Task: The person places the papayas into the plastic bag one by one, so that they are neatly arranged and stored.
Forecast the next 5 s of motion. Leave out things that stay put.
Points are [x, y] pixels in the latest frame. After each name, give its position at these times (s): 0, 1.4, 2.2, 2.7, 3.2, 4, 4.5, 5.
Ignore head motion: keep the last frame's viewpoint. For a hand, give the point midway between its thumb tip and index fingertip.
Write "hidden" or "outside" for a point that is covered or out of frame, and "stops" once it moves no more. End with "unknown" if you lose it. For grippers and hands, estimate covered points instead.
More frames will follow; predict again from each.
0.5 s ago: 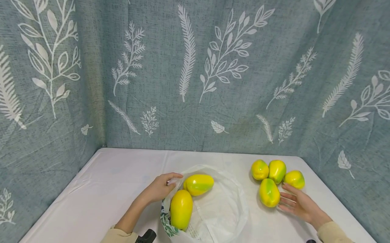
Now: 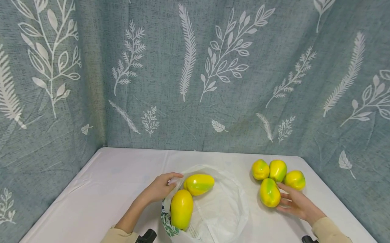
yellow-green papaya: [270, 193] [274, 186] [256, 175] [241, 180] [227, 192] [214, 219] [210, 227] [207, 231]
right hand: [267, 182] [268, 177] [251, 164] [235, 169] [220, 179] [204, 204] [198, 212] [196, 216]

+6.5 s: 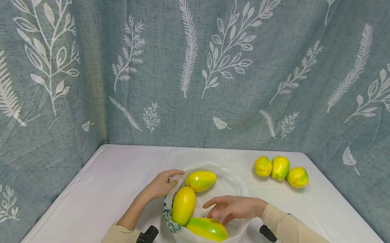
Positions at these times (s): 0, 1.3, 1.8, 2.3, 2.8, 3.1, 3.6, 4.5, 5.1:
right hand: [201, 207] [250, 163] [276, 162] [290, 166] [301, 169] [306, 171] [306, 174] [299, 170] [298, 170]

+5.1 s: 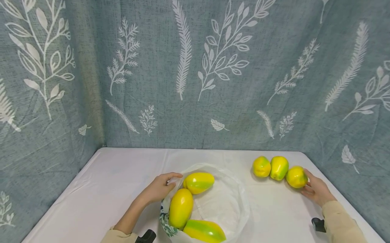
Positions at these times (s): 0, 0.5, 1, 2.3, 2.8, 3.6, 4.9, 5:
yellow-green papaya: [297, 177] [296, 176] [299, 175] [298, 168] [282, 166] [258, 170] [223, 191] [222, 192]
right hand: [297, 170] [293, 169] [294, 169] [291, 161] [275, 159] [253, 162] [218, 179] [217, 180]

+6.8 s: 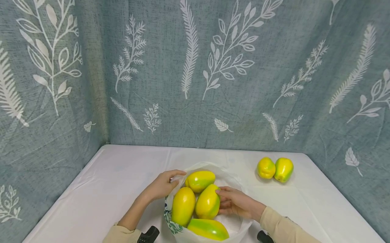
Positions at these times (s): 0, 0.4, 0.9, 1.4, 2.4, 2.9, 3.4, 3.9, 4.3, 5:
right hand: [208, 188] [208, 187] [221, 177] [237, 167] [263, 159] [271, 157] [279, 158] [284, 159] [289, 162] [294, 163]

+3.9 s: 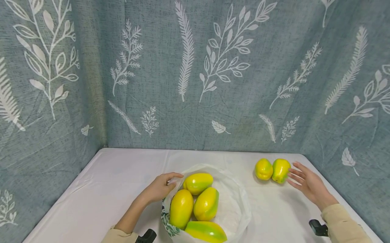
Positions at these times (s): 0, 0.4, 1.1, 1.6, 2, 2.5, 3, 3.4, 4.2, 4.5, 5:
right hand: [281, 160] [286, 162] [291, 164] [293, 166] [291, 166] [290, 167] [288, 166] [285, 164] [278, 164] [279, 164] [283, 166]

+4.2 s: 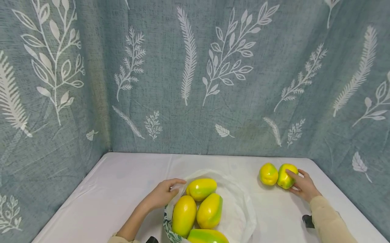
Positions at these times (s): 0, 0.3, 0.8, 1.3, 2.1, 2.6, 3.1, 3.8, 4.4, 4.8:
yellow-green papaya: [287, 176] [288, 176] [293, 178] [296, 173] [277, 165] [256, 173] [242, 184] [234, 193] [233, 195] [233, 196]
right hand: [284, 167] [285, 168] [290, 170] [292, 165] [273, 157] [249, 162] [235, 172] [226, 180] [224, 183] [225, 184]

